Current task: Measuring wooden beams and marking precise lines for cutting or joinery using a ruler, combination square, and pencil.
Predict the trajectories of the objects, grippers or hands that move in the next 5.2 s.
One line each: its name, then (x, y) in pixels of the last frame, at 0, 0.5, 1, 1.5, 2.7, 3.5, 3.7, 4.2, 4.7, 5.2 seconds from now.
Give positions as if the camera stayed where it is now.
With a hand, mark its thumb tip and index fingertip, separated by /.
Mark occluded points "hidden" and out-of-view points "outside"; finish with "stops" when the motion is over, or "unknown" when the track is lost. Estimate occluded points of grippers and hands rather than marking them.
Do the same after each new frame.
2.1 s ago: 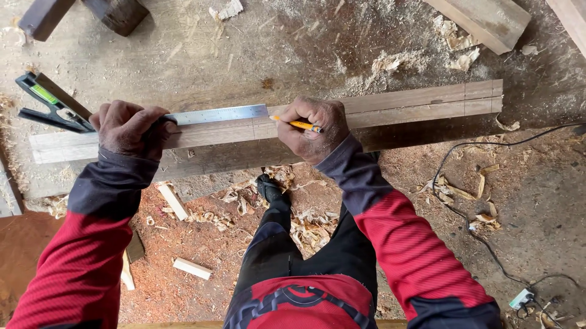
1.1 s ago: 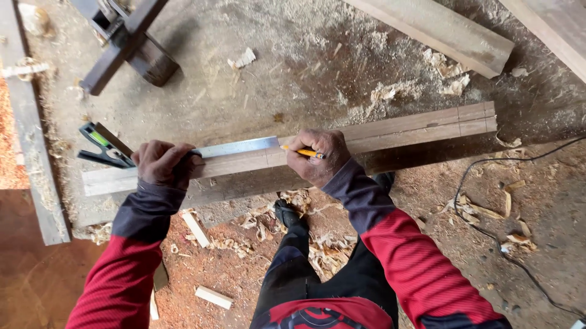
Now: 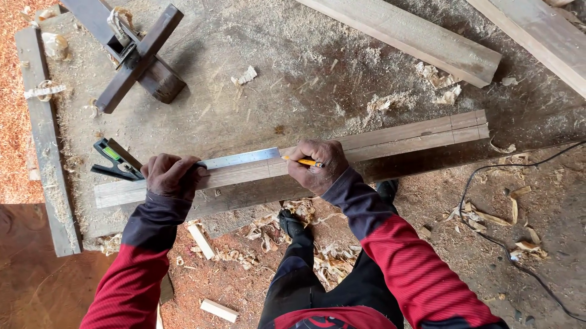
yellow pencil: (304, 162) (304, 162) (306, 162) (307, 160) (299, 167) (297, 159) (297, 160) (289, 172) (281, 177) (280, 177)
right hand: (290, 162)/(298, 161) (291, 162)/(298, 162) (292, 162)/(299, 163) (292, 162)/(299, 162) (282, 170)/(290, 167) (285, 160)/(290, 159) (285, 161)/(291, 159) (278, 172)/(283, 172) (270, 177)/(275, 176) (270, 178)/(275, 178)

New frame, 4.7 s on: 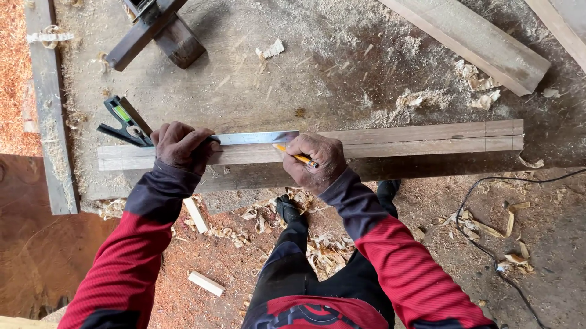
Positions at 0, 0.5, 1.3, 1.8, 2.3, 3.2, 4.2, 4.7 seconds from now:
yellow pencil: (298, 156) (297, 157) (296, 156) (297, 155) (296, 155) (369, 260) stops
right hand: (286, 156)/(292, 155) (285, 156)/(291, 157) (286, 157)/(291, 156) (286, 156)/(292, 155) (286, 155)/(291, 155) (361, 256)/(363, 248) stops

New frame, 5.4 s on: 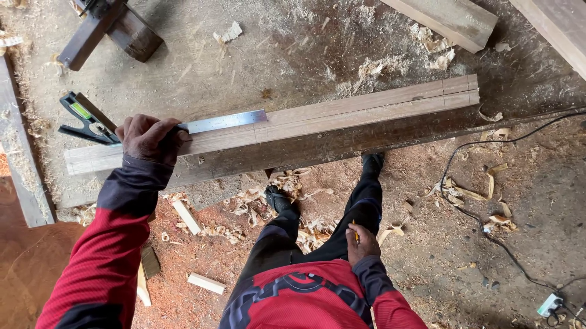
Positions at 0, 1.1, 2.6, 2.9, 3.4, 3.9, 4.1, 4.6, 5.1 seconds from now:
combination square with steel blade: (188, 128) (256, 148) (283, 132) (269, 123) (276, 122) stops
left hand: (187, 136)/(179, 126) (245, 123)/(248, 124) (217, 119)/(201, 102) (273, 138)/(239, 89) (276, 142)/(255, 93) (279, 144)/(271, 105) (279, 143)/(270, 105) (277, 143)/(271, 105) (278, 144)/(275, 111)
right hand: (348, 231)/(351, 225) (271, 186)/(270, 188) (284, 180)/(285, 184) (269, 173)/(274, 182) (273, 169)/(279, 182) (273, 167)/(278, 178) (274, 166)/(282, 181) (273, 167)/(281, 179) (272, 165)/(278, 178)

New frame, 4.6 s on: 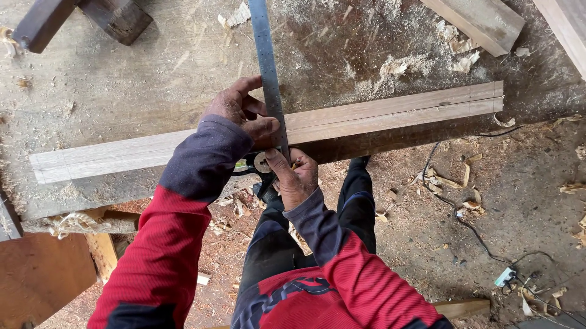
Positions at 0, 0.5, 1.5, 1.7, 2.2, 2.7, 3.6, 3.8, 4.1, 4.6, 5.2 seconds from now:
combination square with steel blade: (273, 102) (270, 101) (269, 103) (267, 101) (267, 98) (245, 96) (227, 99) (227, 100) (227, 100) (227, 101) (233, 98)
yellow pencil: hidden hidden (295, 158) (306, 155) (278, 178) (257, 196) hidden hidden hidden hidden (257, 144)
left hand: (273, 126)/(264, 81) (275, 128)/(269, 90) (273, 126)/(263, 86) (272, 127)/(263, 86) (271, 125)/(264, 86) (247, 118)/(245, 88) (233, 118)/(223, 88) (234, 118)/(224, 88) stops
right hand: (271, 153)/(276, 166) (270, 151)/(274, 164) (284, 157)/(284, 137) (287, 158)/(287, 148) (287, 178)/(307, 188) (254, 163)/(244, 168) (237, 159)/(236, 171) (235, 160)/(233, 171) (234, 160)/(234, 172) (236, 162)/(235, 173) (244, 146)/(254, 135)

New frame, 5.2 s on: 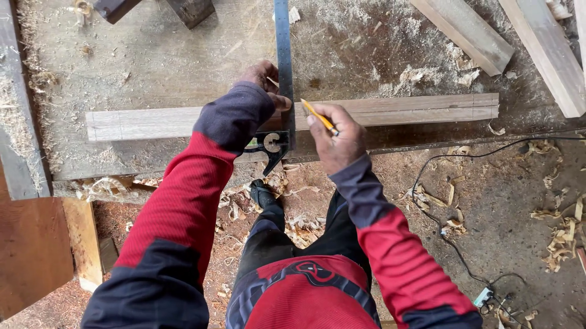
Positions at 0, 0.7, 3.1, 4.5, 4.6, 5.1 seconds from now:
combination square with steel blade: (286, 91) (285, 85) (342, 312) (346, 288) (339, 291) (325, 316)
yellow pencil: (320, 118) (307, 115) hidden hidden hidden hidden
pale wooden beam with pencil marks: (299, 109) (299, 109) (299, 109) (285, 143) (287, 136) (283, 127)
pale wooden beam with pencil marks: (299, 123) (299, 123) (299, 123) (289, 161) (291, 155) (285, 149)
left hand: (289, 105)/(278, 80) (288, 103)/(279, 80) (364, 306)/(367, 309) (363, 281)/(365, 279) (357, 286)/(360, 283) (339, 312)/(340, 316)
right hand: (312, 117)/(315, 112) (302, 116)/(303, 103) unknown

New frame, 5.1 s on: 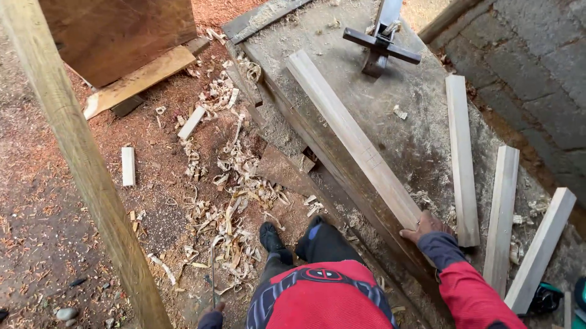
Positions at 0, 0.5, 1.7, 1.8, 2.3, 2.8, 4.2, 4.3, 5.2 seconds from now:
combination square with steel blade: (213, 285) (234, 244) (297, 167) (303, 163) (314, 167) (316, 170) (359, 134) (361, 131) (349, 91)
pale wooden beam with pencil marks: (364, 149) (365, 157) (340, 152) (340, 153) (342, 166) (358, 165) (362, 184) stops
pale wooden beam with pencil marks: (354, 156) (358, 161) (346, 147) (346, 148) (350, 158) (370, 182) stops
left hand: (228, 294)/(218, 302) (248, 252)/(244, 262) (294, 176)/(309, 183) (300, 172)/(313, 179) (310, 172)/(322, 184) (315, 178)/(324, 183) (370, 139)/(369, 138) (362, 128)/(361, 129) (335, 97)/(339, 102)
right hand: (402, 234)/(425, 219) (410, 240)/(430, 224) (401, 200)/(408, 175) (401, 198)/(409, 176) (398, 181)/(401, 176) (417, 169)/(420, 179) (420, 182)/(413, 165) (421, 172)/(403, 156) (380, 87)/(378, 88)

